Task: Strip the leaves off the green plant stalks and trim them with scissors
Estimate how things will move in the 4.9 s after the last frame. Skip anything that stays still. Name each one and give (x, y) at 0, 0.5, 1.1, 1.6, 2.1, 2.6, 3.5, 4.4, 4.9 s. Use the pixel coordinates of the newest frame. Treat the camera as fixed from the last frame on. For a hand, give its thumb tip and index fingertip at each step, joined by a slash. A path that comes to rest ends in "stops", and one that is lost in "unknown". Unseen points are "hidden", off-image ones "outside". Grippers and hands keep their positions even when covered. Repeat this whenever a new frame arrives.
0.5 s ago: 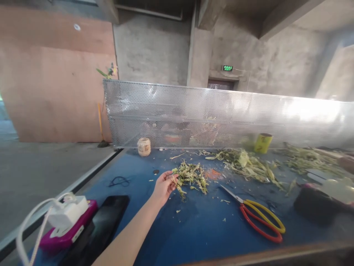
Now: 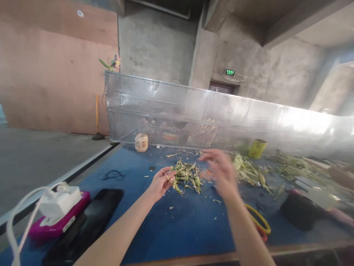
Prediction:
scissors with red and yellow handles: (257, 220) (257, 220) (257, 220) (257, 220) (257, 220) (246, 220) (240, 198) (190, 217) (191, 218)
small bunch of leafy green stalks: (186, 177) (183, 175) (179, 175) (179, 173) (179, 173) (185, 176) stops

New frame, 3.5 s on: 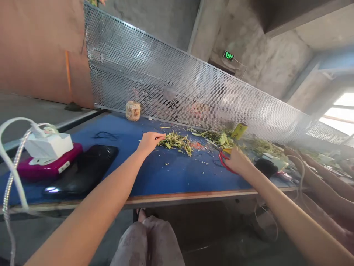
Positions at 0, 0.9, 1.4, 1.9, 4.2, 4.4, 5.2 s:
scissors with red and yellow handles: (225, 156) (190, 157) (191, 157) (189, 155) hidden hidden (234, 155)
left hand: (165, 138)/(166, 135) (167, 136)/(162, 118) (167, 136)/(165, 119) (169, 138)/(173, 124) (188, 133)/(190, 122) (164, 135)/(163, 125) (167, 133)/(168, 122)
right hand: (225, 159)/(230, 153) (180, 143)/(183, 161) stops

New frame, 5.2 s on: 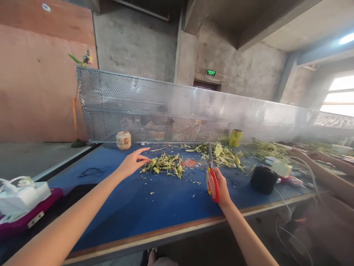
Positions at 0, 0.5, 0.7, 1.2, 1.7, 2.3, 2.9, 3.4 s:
scissors with red and yellow handles: (212, 176) (182, 169) (169, 165) (172, 163) stops
left hand: (149, 160)/(150, 149) (162, 162)/(158, 153) (160, 165)/(157, 154) (165, 167)/(157, 150) (164, 166)/(152, 149) (165, 169)/(156, 150) (163, 170)/(153, 149) (164, 172)/(155, 152)
right hand: (207, 173)/(210, 178) (173, 171)/(183, 166) (160, 169)/(169, 163) (165, 169)/(174, 163) (168, 167)/(173, 162) (168, 168)/(174, 161) stops

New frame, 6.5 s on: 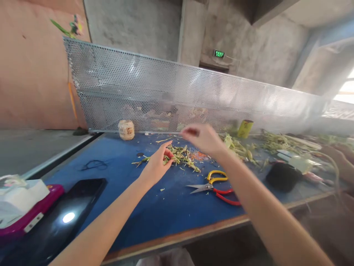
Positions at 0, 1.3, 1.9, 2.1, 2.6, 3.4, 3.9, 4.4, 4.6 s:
small bunch of leafy green stalks: (178, 157) (170, 153) (172, 157) (173, 155) (170, 152) (177, 155) stops
left hand: (172, 160)/(172, 142) (167, 161)/(171, 147) (170, 163)/(174, 144) (171, 161)/(173, 144) (175, 166)/(180, 151) (167, 162)/(168, 156) (177, 168)/(178, 155) (173, 164)/(175, 159) (172, 164)/(173, 158)

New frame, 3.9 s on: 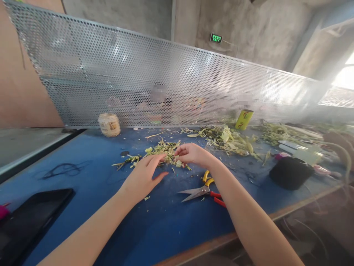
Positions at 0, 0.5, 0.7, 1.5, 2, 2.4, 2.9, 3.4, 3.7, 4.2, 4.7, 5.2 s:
small bunch of leafy green stalks: (164, 154) (165, 154) (166, 154) (166, 154) (164, 154) (163, 156) (162, 155) (160, 156) (152, 156) (150, 158) stops
thin green leafy sprig: hidden hidden hidden hidden hidden hidden hidden hidden (167, 142) (157, 152) (160, 161) (163, 164)
left hand: (165, 171)/(167, 155) (160, 166)/(162, 159) (159, 165)/(160, 158) (162, 171)/(165, 164) (164, 175)/(166, 156) (145, 161)/(151, 145) (144, 159)/(151, 146) (146, 160)/(152, 148) (153, 158)/(151, 146) (155, 158)/(154, 147) (159, 162)/(159, 151) (164, 169)/(160, 149)
right hand: (176, 160)/(175, 158) (181, 152)/(182, 153) (184, 160)/(184, 159) (193, 153)/(191, 152) (174, 162)/(173, 160) (177, 147)/(177, 147) (179, 148)/(178, 147) (178, 142)/(181, 140) (167, 144)/(173, 140) (159, 154)/(165, 149) (163, 158)/(165, 155) (162, 162)/(161, 160)

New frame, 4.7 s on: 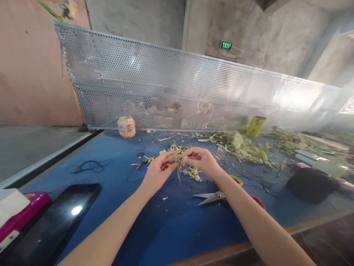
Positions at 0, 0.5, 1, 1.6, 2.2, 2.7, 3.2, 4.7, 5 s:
thin green leafy sprig: (179, 163) (182, 166) (181, 165) (180, 165) (180, 165) (184, 163) (182, 170) (180, 166) (184, 159)
left hand: (178, 164)/(177, 153) (183, 170)/(178, 151) (182, 169)/(176, 151) (178, 164)/(173, 148) (178, 162)/(170, 148) (173, 164)/(168, 148) (177, 164)/(170, 143) (187, 146)/(179, 146) (187, 150)/(187, 160)

